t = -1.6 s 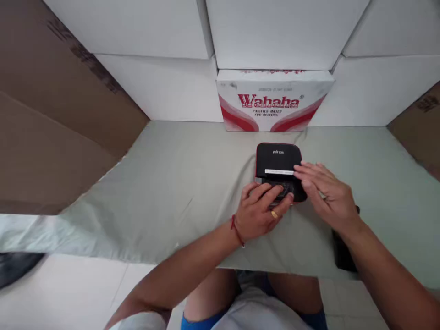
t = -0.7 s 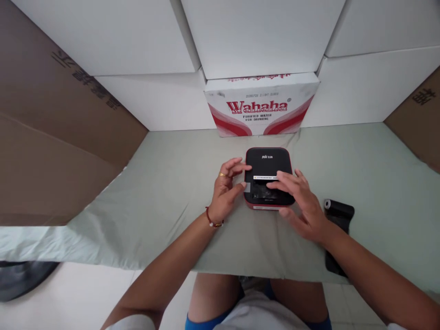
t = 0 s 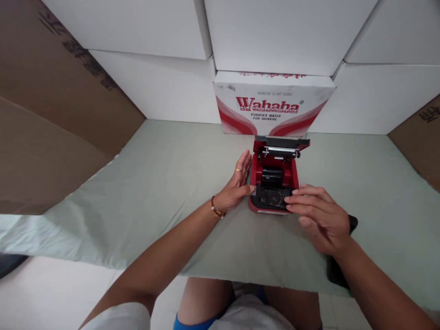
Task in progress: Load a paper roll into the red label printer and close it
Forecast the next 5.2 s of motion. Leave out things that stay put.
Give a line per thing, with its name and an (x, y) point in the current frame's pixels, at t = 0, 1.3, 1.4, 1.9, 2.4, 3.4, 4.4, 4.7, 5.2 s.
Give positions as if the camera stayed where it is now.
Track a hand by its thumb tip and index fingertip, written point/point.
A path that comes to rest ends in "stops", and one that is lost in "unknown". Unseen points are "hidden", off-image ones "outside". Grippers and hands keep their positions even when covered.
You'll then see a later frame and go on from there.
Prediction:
black paper roll with white core: (272, 177) (324, 216) (325, 230) (298, 240) stops
black paper roll with white core: (342, 247) hidden hidden (340, 237) (328, 204) (269, 176) stops
left hand: (257, 189)/(249, 149) (251, 181)/(254, 159) (251, 180)/(254, 159) (251, 176)/(253, 162) (244, 186)/(247, 166) (273, 216)/(279, 214) (269, 213)/(277, 210) (276, 214)/(271, 185) (254, 197)/(251, 169)
right hand: (300, 218)/(284, 213) (331, 204)/(318, 192) (324, 219)/(315, 209) (339, 221)/(335, 210) (328, 217)/(318, 202) (320, 140)/(315, 130) (299, 198)/(287, 182) (299, 198)/(287, 183) (285, 218)/(275, 201)

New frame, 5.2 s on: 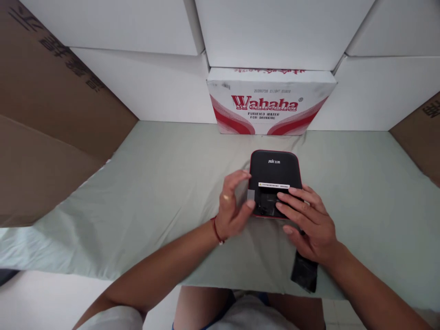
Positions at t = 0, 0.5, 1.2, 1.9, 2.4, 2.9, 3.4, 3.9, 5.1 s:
black paper roll with white core: (305, 269) (305, 269) (305, 269) (305, 269) (305, 269) (305, 260) (320, 237) (268, 177) (265, 186)
black paper roll with white core: (268, 180) (268, 180) (268, 180) (267, 172) (367, 211) (329, 280) stops
left hand: (253, 203)/(249, 173) (252, 194)/(244, 154) (253, 195)/(251, 159) (250, 183)/(252, 163) (250, 181)/(252, 164) (251, 181)/(251, 164) (250, 180)/(252, 164) (272, 226)/(282, 211) (278, 237)/(299, 228)
right hand: (286, 224)/(275, 206) (293, 224)/(282, 211) (280, 183)/(275, 190) (274, 175)/(272, 165) (365, 192)/(364, 188) (313, 236)/(305, 226) (327, 220)/(316, 196) (276, 174)/(268, 163) (316, 136)/(316, 124)

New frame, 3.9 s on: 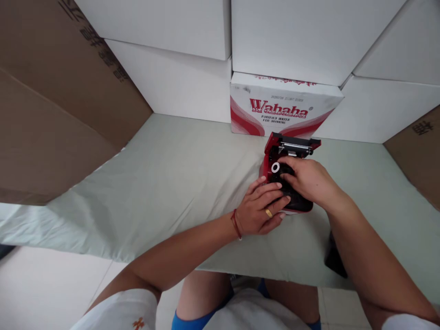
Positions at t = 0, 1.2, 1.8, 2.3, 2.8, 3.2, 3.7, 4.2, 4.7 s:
left hand: (281, 219)/(292, 205) (286, 228)/(308, 219) (293, 231)/(307, 220) (292, 231)/(306, 223) (259, 186)/(271, 172) (265, 188)/(263, 164) (267, 190)/(259, 153) stops
right hand: (285, 173)/(278, 163) (326, 141)/(326, 131) (322, 163)/(306, 154) (310, 191)/(295, 181) (307, 192)/(294, 184) (309, 202)/(295, 189) (308, 214)/(294, 203) (290, 174)/(286, 180) (284, 173)/(279, 164)

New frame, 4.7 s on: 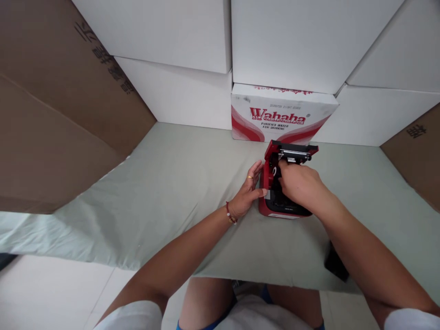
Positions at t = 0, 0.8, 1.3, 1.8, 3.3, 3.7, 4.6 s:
black paper roll with white core: (278, 176) (306, 238) stops
black paper roll with white core: (336, 262) (336, 262) (348, 233) (311, 188) (283, 181) stops
left hand: (268, 193)/(261, 161) (266, 183)/(265, 167) (265, 183)/(264, 167) (265, 182)/(265, 168) (283, 219)/(299, 214) (282, 218)/(297, 215) (281, 221)/(292, 208)
right hand: (284, 178)/(279, 168) (330, 215)/(324, 208) (347, 217)/(348, 214) (307, 189)/(301, 179) (332, 174)/(322, 161) (317, 148)/(302, 140) (301, 207)/(297, 184)

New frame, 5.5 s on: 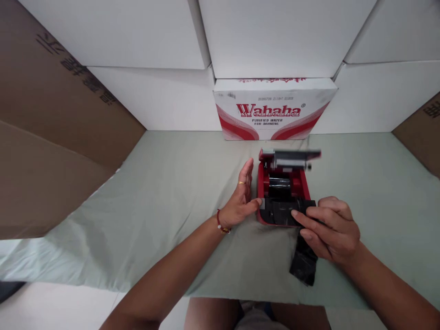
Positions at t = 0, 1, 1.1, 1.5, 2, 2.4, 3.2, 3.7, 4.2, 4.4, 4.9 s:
black paper roll with white core: (304, 261) (304, 261) (304, 261) (304, 261) (361, 246) (281, 186) (279, 187) hidden hidden hidden hidden
black paper roll with white core: (280, 186) (297, 187) (311, 189) (341, 231) (336, 257) stops
left hand: (264, 201)/(251, 160) (255, 181)/(253, 166) (255, 181)/(253, 167) (254, 180)/(256, 169) (255, 181)/(257, 170) (275, 234)/(284, 208) (284, 227)/(294, 216) (288, 229)/(297, 225) (286, 231)/(295, 225) (271, 222)/(278, 199) (256, 203)/(255, 178)
right hand: (304, 224)/(291, 215) (301, 189)/(299, 178) (311, 193)/(307, 177) (329, 218)/(322, 210) (354, 235)/(346, 210) (284, 180)/(277, 173) (316, 149)/(313, 130) (314, 190)/(307, 170) (303, 208)/(297, 198) (303, 210)/(297, 195) (320, 220)/(308, 186)

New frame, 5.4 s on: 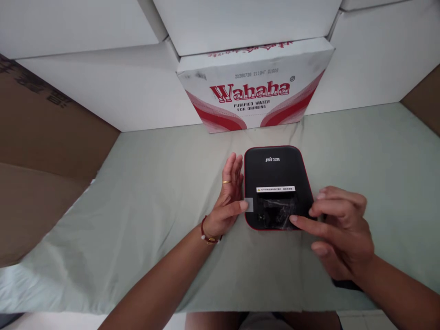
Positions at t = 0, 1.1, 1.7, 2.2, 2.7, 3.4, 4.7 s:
red and black label printer: (277, 188) (280, 177) stops
black paper roll with white core: hidden (272, 177) (331, 209) (313, 240) stops
black paper roll with white core: (344, 280) (344, 280) (344, 280) (341, 228) outside outside (269, 180)
left hand: (248, 206)/(233, 153) (245, 182)/(246, 164) (244, 179)/(247, 166) (245, 180)/(247, 168) outside/(288, 264) outside/(309, 258) (292, 249)/(306, 228)
right hand: (316, 242)/(292, 220) (273, 171)/(270, 171) (320, 195)/(312, 186) (339, 209)/(328, 196) outside/(356, 302) (318, 295)/(283, 288) (357, 107)/(336, 99)

